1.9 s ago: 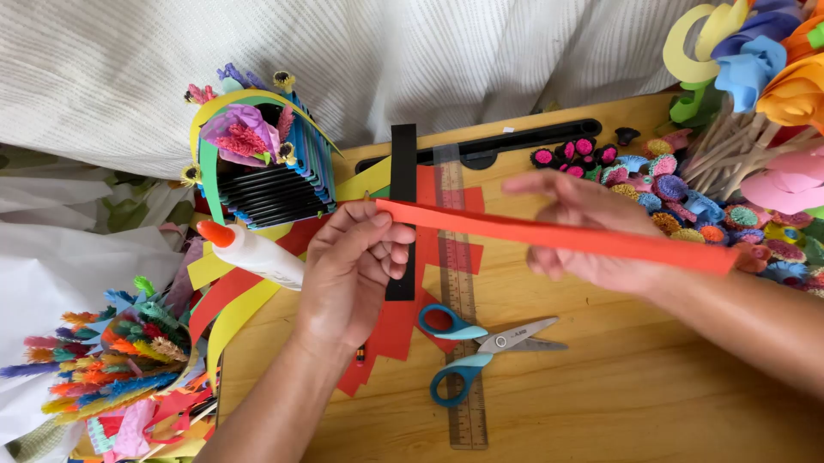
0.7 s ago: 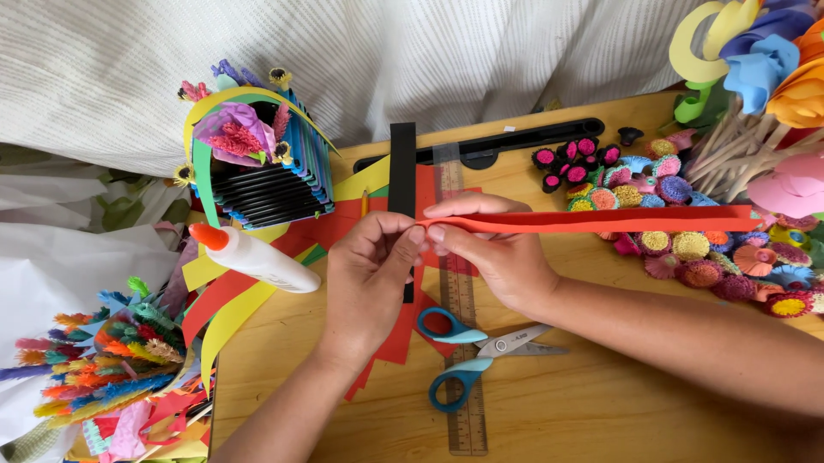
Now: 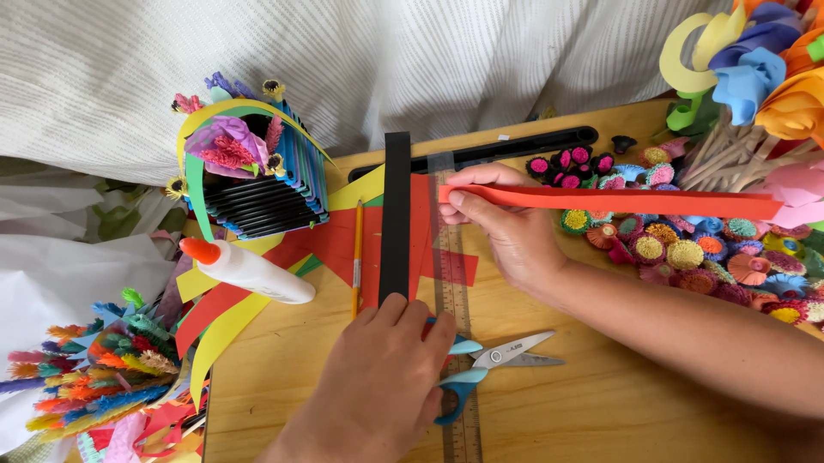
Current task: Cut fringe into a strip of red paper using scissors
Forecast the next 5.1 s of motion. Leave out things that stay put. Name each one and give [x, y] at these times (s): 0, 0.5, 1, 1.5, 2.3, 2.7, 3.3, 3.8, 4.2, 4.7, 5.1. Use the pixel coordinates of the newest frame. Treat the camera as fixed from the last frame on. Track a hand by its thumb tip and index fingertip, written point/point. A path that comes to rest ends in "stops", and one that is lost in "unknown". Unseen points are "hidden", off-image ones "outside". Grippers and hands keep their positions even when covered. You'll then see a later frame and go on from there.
long folded red paper strip: [608, 201] [618, 207] [627, 196] [637, 203] [639, 211] [633, 209] [617, 206] stops
blue-handled scissors: [479, 364] [479, 366] [470, 353] [416, 237] [433, 249] stops
left hand: [435, 394]/[443, 327] [443, 386]/[458, 329] [429, 385]/[460, 336] [444, 284]/[425, 223] [441, 296]/[441, 233] [447, 299]/[441, 239] [450, 296]/[442, 241] [448, 290]/[449, 248] [451, 290]/[455, 258] [454, 291]/[447, 271] [452, 293]/[443, 287]
right hand: [454, 194]/[450, 182] [457, 190]/[452, 180] [464, 180]/[463, 168] [468, 185]/[466, 163] [463, 211]/[468, 189] [463, 214]/[471, 191] [459, 213]/[467, 195] stops

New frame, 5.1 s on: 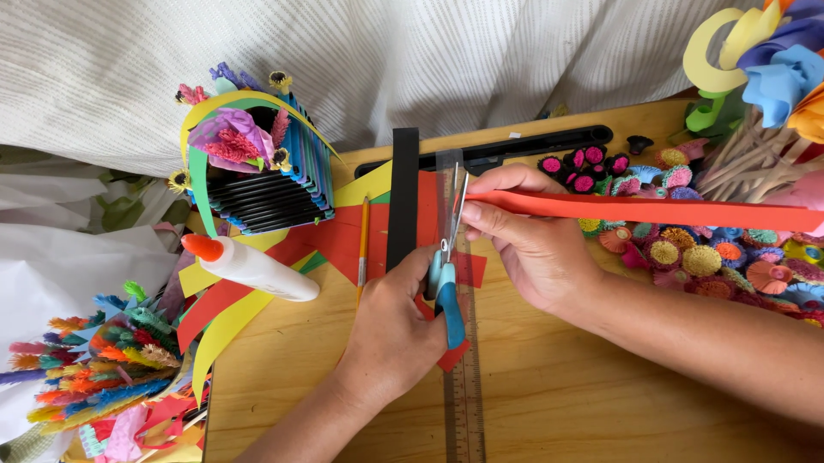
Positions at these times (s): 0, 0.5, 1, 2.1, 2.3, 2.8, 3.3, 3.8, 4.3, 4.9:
left hand: [461, 295]/[451, 289] [465, 298]/[462, 275] [461, 291]/[457, 280] [458, 292]/[437, 302] [467, 302]/[449, 299] [467, 305]/[452, 299] [466, 301]/[441, 304] stops

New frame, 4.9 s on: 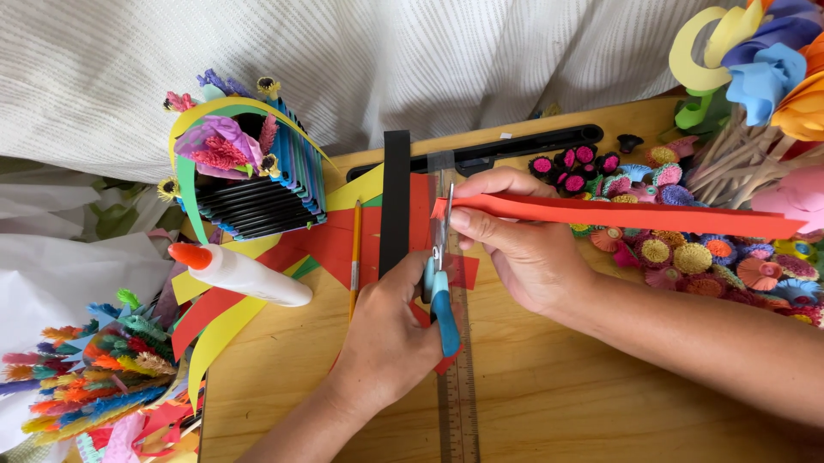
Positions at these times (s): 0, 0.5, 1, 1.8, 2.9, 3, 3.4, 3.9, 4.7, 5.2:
left hand: [456, 302]/[433, 306] [457, 306]/[433, 304] [459, 306]/[436, 304] [444, 302]/[442, 299] [455, 305]/[437, 304] [458, 299]/[439, 303] [457, 307]/[446, 299] [455, 309]/[434, 308] [438, 303]/[429, 305] [445, 299]/[428, 304]

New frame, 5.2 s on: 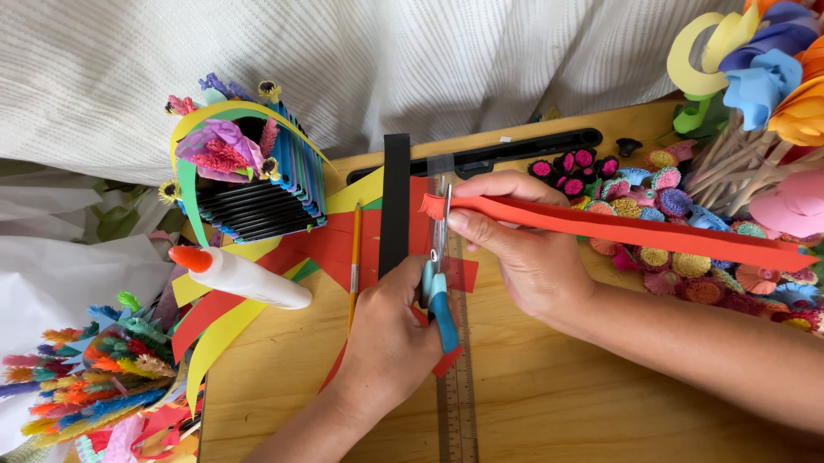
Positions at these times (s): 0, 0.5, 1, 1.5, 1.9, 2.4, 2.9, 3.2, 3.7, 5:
long folded red paper strip: [618, 228] [617, 226] [612, 224] [610, 223] [612, 223] [611, 225] [605, 223] [606, 223] [608, 224] [591, 220]
left hand: [445, 302]/[427, 307] [440, 301]/[423, 309] [450, 301]/[424, 310] [451, 304]/[427, 311] [444, 299]/[423, 308] [446, 303]/[422, 310] [451, 300]/[425, 309] [454, 291]/[434, 309] [446, 303]/[431, 309] [456, 308]/[454, 296]

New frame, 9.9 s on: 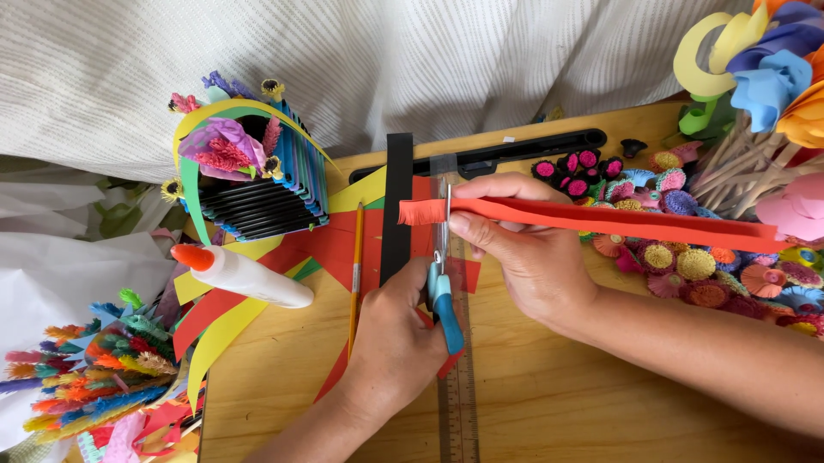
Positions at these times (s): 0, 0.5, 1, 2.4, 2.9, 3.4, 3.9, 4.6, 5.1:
long folded red paper strip: [592, 220] [590, 219] [590, 221] [587, 221] [588, 220] [582, 220] [576, 219] [585, 219] [584, 217]
left hand: [450, 308]/[446, 302] [454, 304]/[446, 300] [457, 304]/[451, 298] [457, 304]/[442, 308] [457, 306]/[446, 305] [457, 304]/[449, 300] [459, 307]/[461, 293] [456, 303]/[455, 297] [456, 299]/[448, 303]

